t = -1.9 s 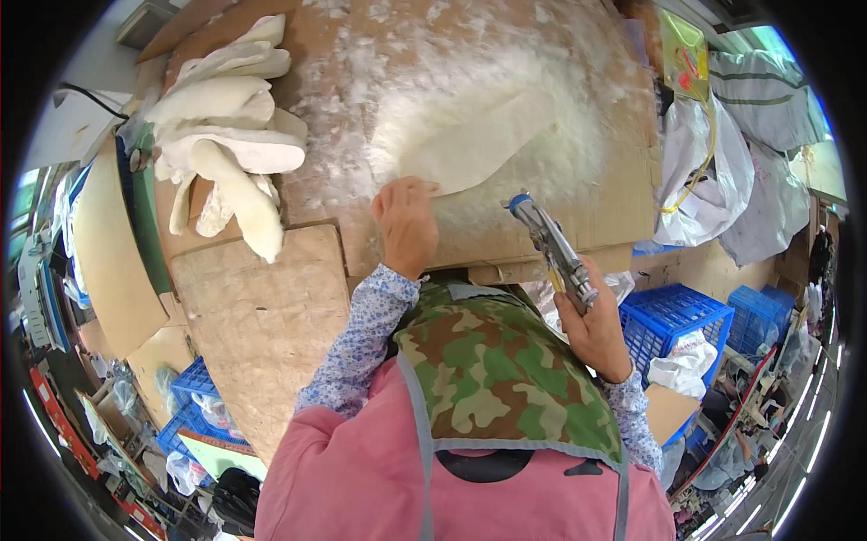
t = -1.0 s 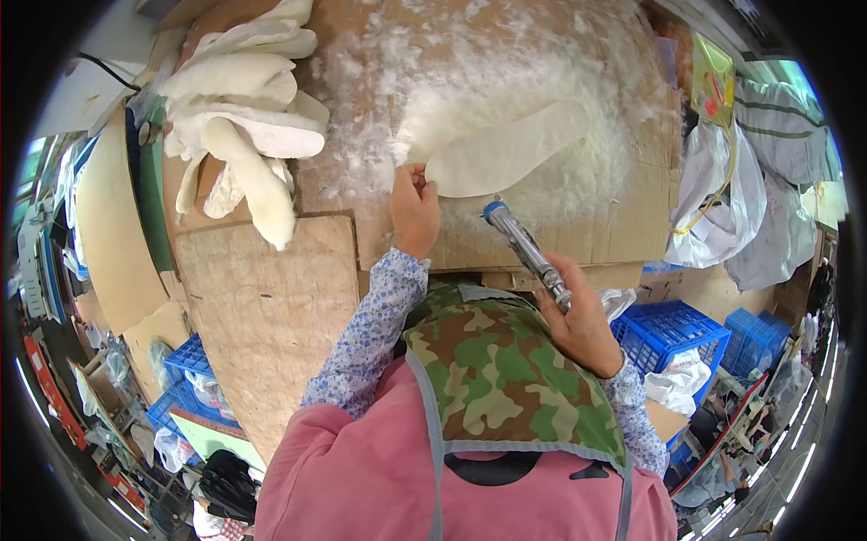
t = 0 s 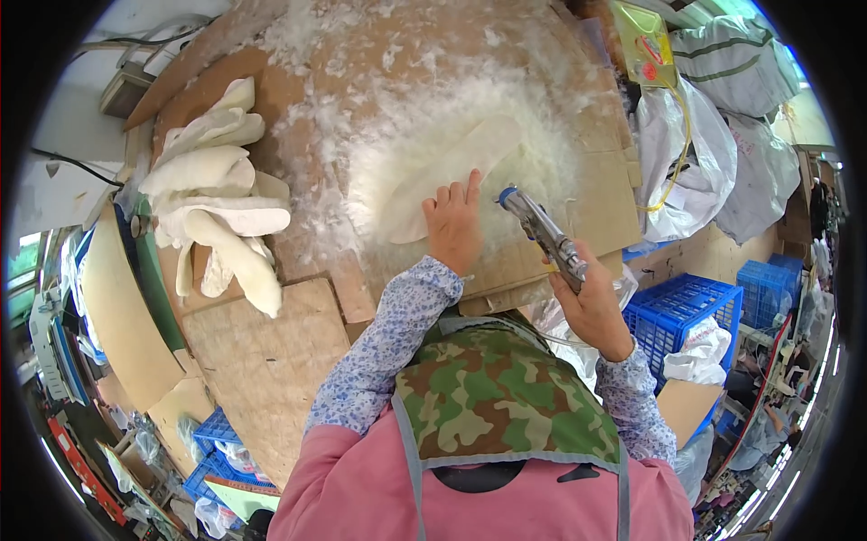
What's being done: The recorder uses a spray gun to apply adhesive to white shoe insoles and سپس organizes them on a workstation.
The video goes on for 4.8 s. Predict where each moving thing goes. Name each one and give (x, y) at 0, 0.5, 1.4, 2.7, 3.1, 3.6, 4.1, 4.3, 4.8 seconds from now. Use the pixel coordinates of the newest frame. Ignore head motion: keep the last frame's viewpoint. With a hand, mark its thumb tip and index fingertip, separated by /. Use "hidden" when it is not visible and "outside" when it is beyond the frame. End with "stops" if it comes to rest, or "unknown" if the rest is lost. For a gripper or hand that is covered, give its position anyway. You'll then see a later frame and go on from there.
metal spray gun with blue nozzle: (546, 238) (573, 201) (561, 206) (548, 222) (636, 188) (581, 187) (523, 208) (514, 206) (548, 212)
white shoe insole: (444, 173) (451, 172) (449, 182) (448, 181) (453, 160) (147, 333) (202, 356) (193, 346) (193, 346)
white shoe insole: (240, 261) (240, 261) (240, 261) (240, 261) (240, 261) (240, 261) (240, 261) (240, 261) (235, 236)
left hand: (467, 212)/(475, 176) (475, 207)/(483, 172) (506, 201)/(504, 171) (391, 233)/(381, 219) (401, 188)/(402, 163) (141, 390)/(132, 369) (229, 396)/(220, 393) (229, 412)/(218, 416) (264, 270)/(250, 275)
right hand: (559, 280)/(557, 248) (578, 242)/(582, 210) (571, 245)/(573, 215) (559, 260)/(556, 235) (628, 235)/(624, 217) (584, 238)/(577, 206) (529, 263)/(523, 231) (522, 262)/(517, 229) (549, 262)/(547, 233)

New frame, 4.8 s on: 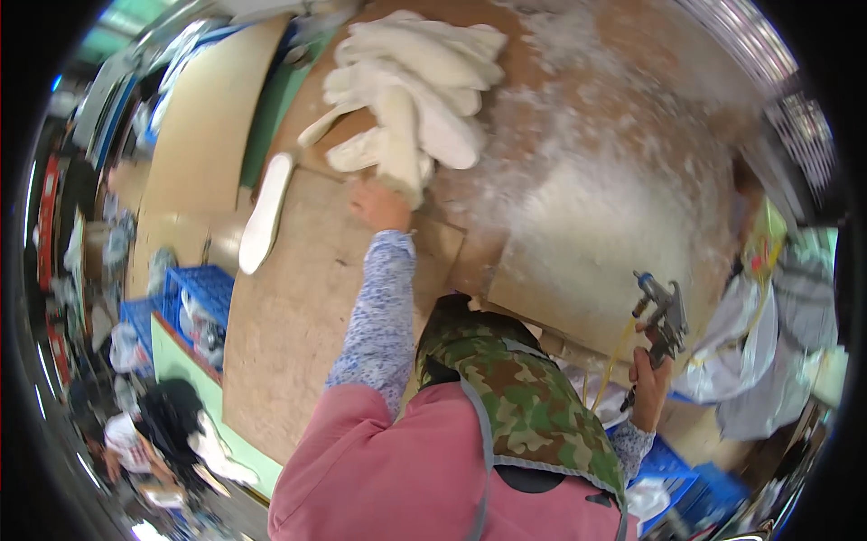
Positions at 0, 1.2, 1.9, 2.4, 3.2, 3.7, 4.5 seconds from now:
metal spray gun with blue nozzle: (662, 316) (663, 324) (667, 310) (669, 333) (645, 298) (608, 293) (646, 291)
white shoe insole: (397, 142) (579, 214) (577, 232) (608, 226) stops
left hand: (389, 190)/(373, 184) (559, 264)/(581, 243) (614, 196)/(635, 188) (606, 172)/(612, 151) (545, 231)/(543, 217) (543, 232)/(540, 222) (544, 231)/(545, 206)
right hand: (641, 351)/(651, 330) (644, 349)/(650, 336) (645, 339)/(649, 327) (645, 358)/(646, 362) (638, 333)/(650, 306) (614, 331)/(621, 299) (641, 325)/(650, 301)

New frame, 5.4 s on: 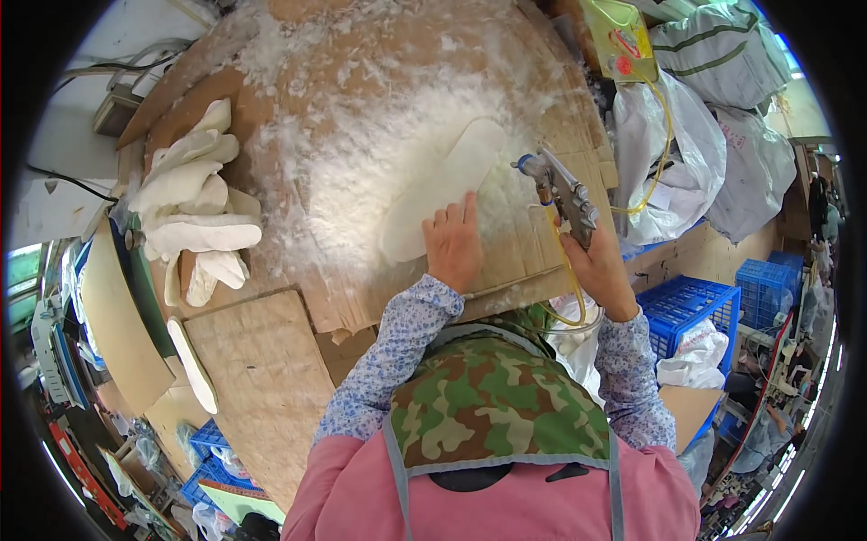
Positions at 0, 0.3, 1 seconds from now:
metal spray gun with blue nozzle: (564, 195) (577, 184) (528, 255)
left hand: (465, 229)/(469, 194) (465, 230)/(469, 195) (386, 263)/(371, 249)
right hand: (567, 237)/(567, 209) (575, 227)/(576, 204) (545, 294)/(542, 262)

